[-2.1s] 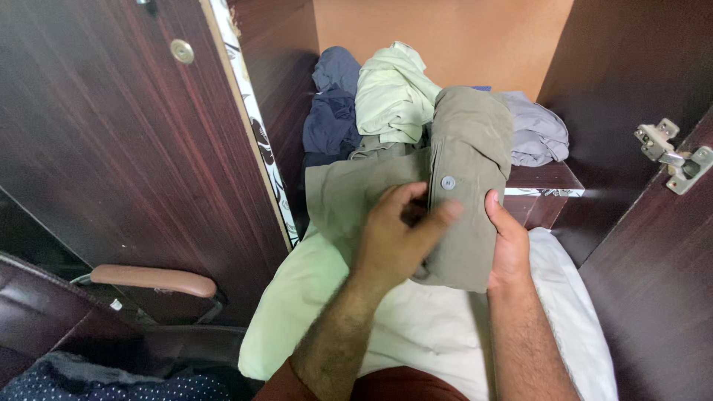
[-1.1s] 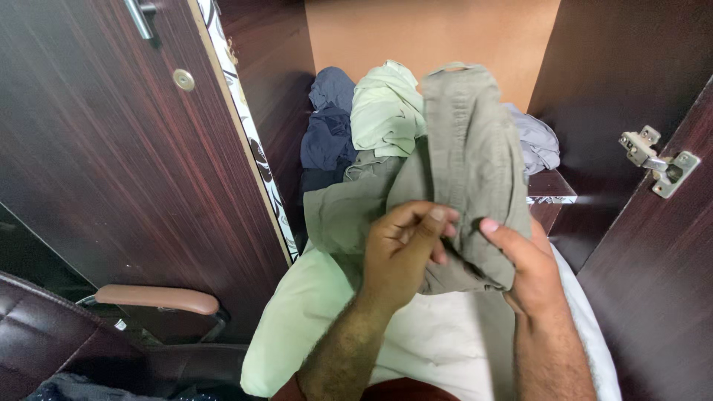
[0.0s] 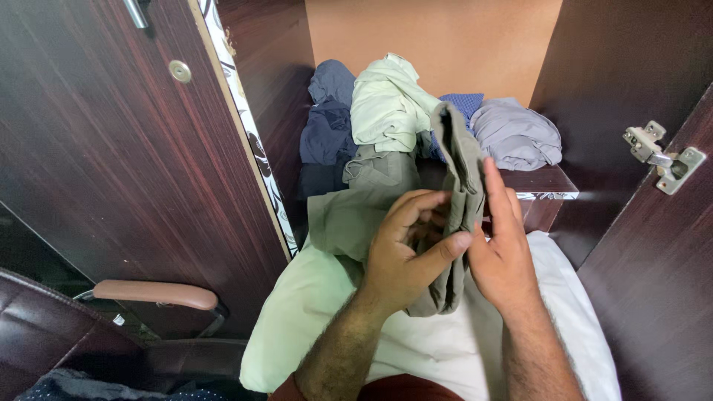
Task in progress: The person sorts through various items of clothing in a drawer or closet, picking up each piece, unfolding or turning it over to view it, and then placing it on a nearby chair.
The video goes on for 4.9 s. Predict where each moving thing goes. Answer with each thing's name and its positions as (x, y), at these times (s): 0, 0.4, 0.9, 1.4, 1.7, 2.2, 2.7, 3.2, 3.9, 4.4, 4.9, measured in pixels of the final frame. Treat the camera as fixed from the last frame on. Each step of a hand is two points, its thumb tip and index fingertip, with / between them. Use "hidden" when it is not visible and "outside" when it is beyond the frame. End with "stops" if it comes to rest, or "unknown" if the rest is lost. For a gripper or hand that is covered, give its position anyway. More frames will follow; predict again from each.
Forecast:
olive green trousers: (451, 212) (435, 207) (444, 202) (448, 211) (450, 229) (445, 274) (432, 274) (436, 275) (435, 280) (432, 275) (449, 246)
left hand: (465, 239)/(451, 198) (448, 224)/(442, 196) (459, 242)/(444, 196) (316, 177)/(338, 170) (290, 180)/(314, 171) (280, 191)/(295, 188) (296, 187)/(307, 180) (297, 187)/(315, 180) (349, 189)/(364, 181) (413, 210)/(407, 193) (359, 186)/(371, 167)
right hand: (472, 225)/(492, 162) (457, 215)/(456, 186) (481, 208)/(467, 182) (623, 189)/(591, 179) (653, 194)/(623, 185) (631, 195)/(601, 181) (570, 202)/(544, 195) (568, 204)/(545, 194) (508, 221)/(506, 179) (488, 265)/(455, 227) (505, 215)/(497, 186)

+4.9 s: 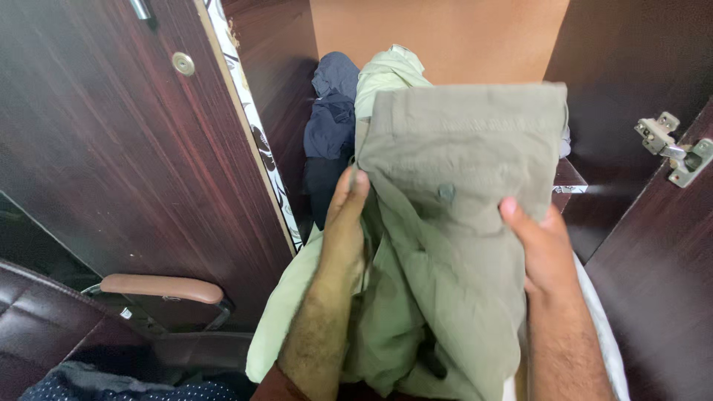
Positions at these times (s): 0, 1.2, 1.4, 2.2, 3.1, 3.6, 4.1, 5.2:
olive green trousers: (451, 239) (355, 241) (297, 240) outside outside stops
light gray trousers: (565, 136) (565, 136) (565, 136) (565, 136) (565, 136) (565, 136) (565, 136) (521, 240)
left hand: (359, 178)/(372, 159) (284, 210)/(280, 187) (197, 223)/(191, 192) outside outside (257, 216)/(231, 189) (454, 185)/(450, 159) (479, 236)/(481, 228)
right hand: (507, 207)/(500, 178) (389, 237)/(413, 154) (330, 234)/(352, 140) outside outside (326, 205)/(333, 166) (482, 168)/(502, 145) (536, 230)/(522, 224)

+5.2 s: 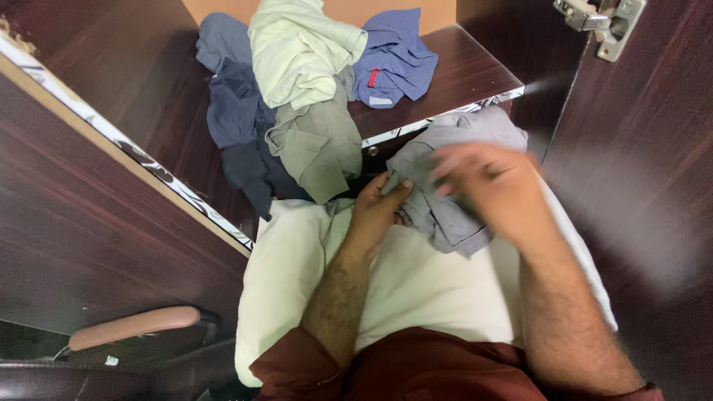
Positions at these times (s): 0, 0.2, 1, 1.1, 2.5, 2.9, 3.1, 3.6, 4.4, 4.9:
light gray trousers: (446, 178) (437, 153) (439, 149) (423, 157) (414, 184) (387, 208) (369, 203) (360, 215) (382, 205) (368, 222)
left hand: (409, 184)/(413, 174) (375, 184)/(376, 164) (292, 211)/(285, 198) (338, 224)/(322, 197) (357, 226)/(362, 219) (346, 229)/(340, 210) (337, 221)/(322, 219) (325, 226)/(341, 198) (363, 246)/(351, 216) (322, 236)/(304, 214)
right hand: (454, 165)/(439, 163) (545, 115)/(537, 116) (423, 172)/(454, 133) (416, 181)/(446, 135) (426, 212)/(405, 188) (404, 214)/(390, 194) (425, 189)/(431, 156) (355, 292)/(353, 208) (420, 201)/(385, 200) (371, 236)/(394, 160)

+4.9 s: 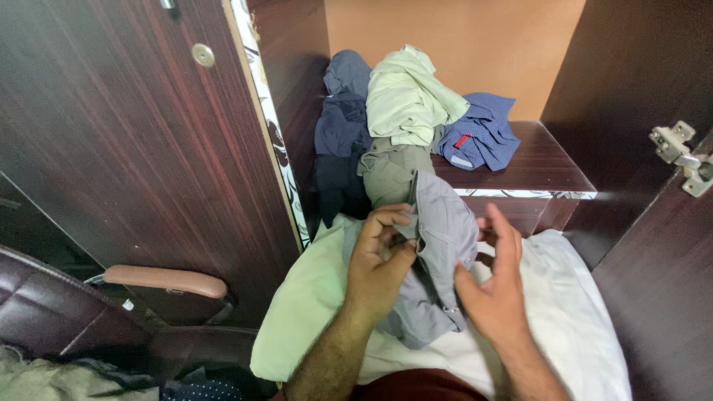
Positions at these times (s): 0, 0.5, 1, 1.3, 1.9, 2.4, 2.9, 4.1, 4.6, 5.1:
light gray trousers: (432, 256) (456, 265) (449, 259) (456, 255) (449, 263) (440, 260) (442, 260) (442, 262) (442, 266) (446, 269)
left hand: (412, 249)/(407, 225) (429, 246)/(413, 216) (421, 245)/(418, 229) (297, 207)/(300, 184) (304, 197)/(319, 195) (302, 197)/(326, 196) (307, 202)/(329, 200) (342, 211)/(338, 197) (357, 226)/(335, 203) (356, 227)/(345, 202)
right hand: (456, 264)/(497, 207) (481, 252)/(481, 226) (517, 244)/(488, 229) (660, 233)/(617, 206) (613, 228)/(585, 221) (596, 231)/(565, 222) (590, 230)/(559, 222) (585, 231)/(551, 221) stops

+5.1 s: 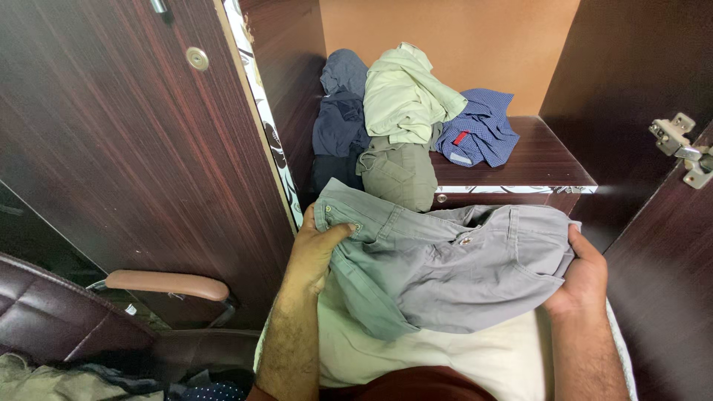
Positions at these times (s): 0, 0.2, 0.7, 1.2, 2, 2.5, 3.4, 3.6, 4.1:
light gray trousers: (440, 264) (437, 261) (437, 244) (432, 269) (408, 247) (423, 240) (202, 249) (66, 300) outside
left hand: (349, 226)/(339, 201) (337, 217)/(334, 199) (322, 204)/(318, 180) (452, 288)/(425, 221) (363, 224)/(377, 201) (411, 243)/(385, 203) (141, 227)/(165, 202) outside/(7, 250) outside
right hand: (573, 227)/(542, 217) (574, 227)/(542, 216) (591, 220)/(550, 200) (505, 292)/(461, 241) (449, 271)/(448, 236) (460, 250)/(463, 224) (293, 214)/(275, 197) (175, 247)/(190, 237) outside

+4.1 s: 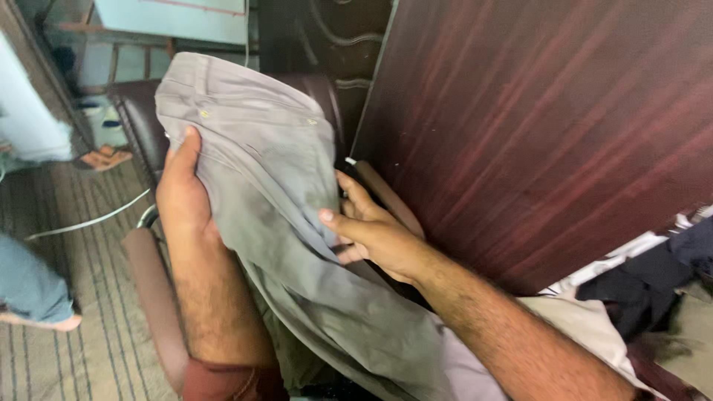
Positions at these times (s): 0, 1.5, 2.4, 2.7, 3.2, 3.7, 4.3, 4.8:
light gray trousers: (284, 228) (426, 253) stops
left hand: (192, 136)/(204, 114) outside outside outside outside outside outside outside
right hand: (324, 212)/(333, 177) outside outside outside outside outside outside outside

